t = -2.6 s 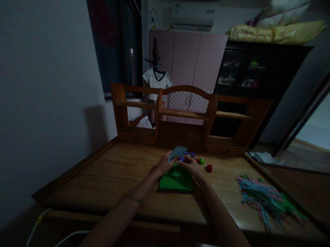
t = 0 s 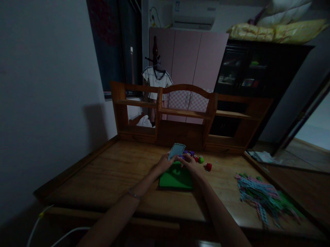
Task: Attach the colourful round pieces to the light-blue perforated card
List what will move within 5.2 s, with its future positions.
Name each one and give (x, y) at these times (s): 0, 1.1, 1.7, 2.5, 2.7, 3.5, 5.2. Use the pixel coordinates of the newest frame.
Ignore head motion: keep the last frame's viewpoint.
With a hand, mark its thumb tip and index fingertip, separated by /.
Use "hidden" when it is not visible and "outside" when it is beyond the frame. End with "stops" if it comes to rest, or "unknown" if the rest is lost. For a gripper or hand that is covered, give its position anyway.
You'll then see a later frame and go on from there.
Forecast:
small purple piece: (181, 157) (193, 155) (197, 153) (191, 156) (189, 158) hidden (190, 158)
left hand: (177, 156)/(178, 157) (177, 155)/(176, 159) (177, 155)/(176, 159) (176, 154)/(174, 159) (177, 154)/(175, 158) (173, 151)/(173, 152) (180, 157)/(181, 156)
right hand: (180, 159)/(180, 158) (197, 151)/(190, 155) (200, 150)/(192, 154) (186, 156)/(186, 154) (183, 158)/(183, 157) unknown

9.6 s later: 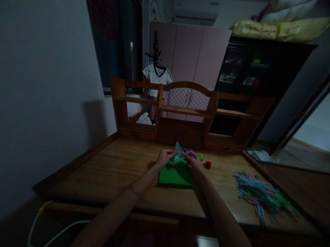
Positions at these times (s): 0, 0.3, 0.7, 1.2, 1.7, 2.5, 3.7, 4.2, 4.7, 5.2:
light-blue perforated card: (178, 152) (179, 150) (180, 150) (182, 151) (184, 154) (181, 153) (184, 147) (184, 147) (182, 151) (182, 153)
left hand: (178, 153)/(177, 155) (179, 154)/(177, 156) (179, 156)/(177, 156) (179, 155)/(179, 156) (181, 157)/(180, 158) (177, 154)/(177, 153) (177, 151)/(176, 150) (175, 150)/(176, 149) (178, 152)/(177, 152) (180, 160)/(180, 158)

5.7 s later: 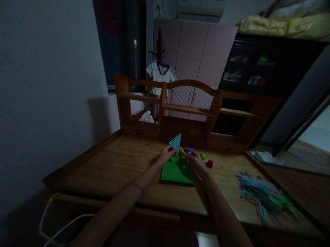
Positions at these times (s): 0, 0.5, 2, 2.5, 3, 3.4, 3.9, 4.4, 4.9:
light-blue perforated card: (176, 143) (180, 146) (183, 148) (184, 150) (184, 149) (183, 147) (184, 151) stops
small purple piece: (192, 153) (188, 150) hidden hidden hidden (184, 154) (185, 154) stops
left hand: (177, 149)/(176, 149) (179, 149)/(179, 152) (181, 152)/(180, 157) (181, 153)/(179, 157) (182, 154)/(180, 159) (181, 152)/(179, 157) (182, 154)/(180, 158) (182, 154)/(181, 158) (183, 156)/(183, 160)
right hand: (186, 154)/(186, 150) (192, 147)/(187, 152) unknown

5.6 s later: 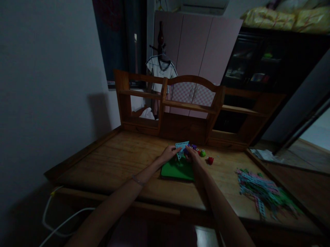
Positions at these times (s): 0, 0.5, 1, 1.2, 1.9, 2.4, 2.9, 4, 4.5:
light-blue perforated card: (181, 148) (181, 150) (181, 148) (174, 140) (171, 140) (172, 141) (178, 145) (180, 148) (180, 150)
small red round piece: (199, 153) (199, 153) (199, 153) (199, 153) hidden hidden (188, 148) (185, 151) (185, 153)
left hand: (182, 149)/(181, 153) (182, 151)/(182, 154) (181, 149)/(181, 152) (173, 142)/(173, 147) (171, 141)/(170, 147) (173, 142)/(172, 147) (178, 145)/(178, 148) (180, 147)/(180, 148) (181, 150)/(181, 152)
right hand: (187, 148)/(186, 153) (187, 148)/(186, 154) (186, 149)/(184, 153) (184, 151)/(182, 154) (194, 149)/(193, 144) (198, 150)/(200, 148) (188, 149)/(186, 145) (187, 148)/(185, 149) (185, 150)/(184, 154)

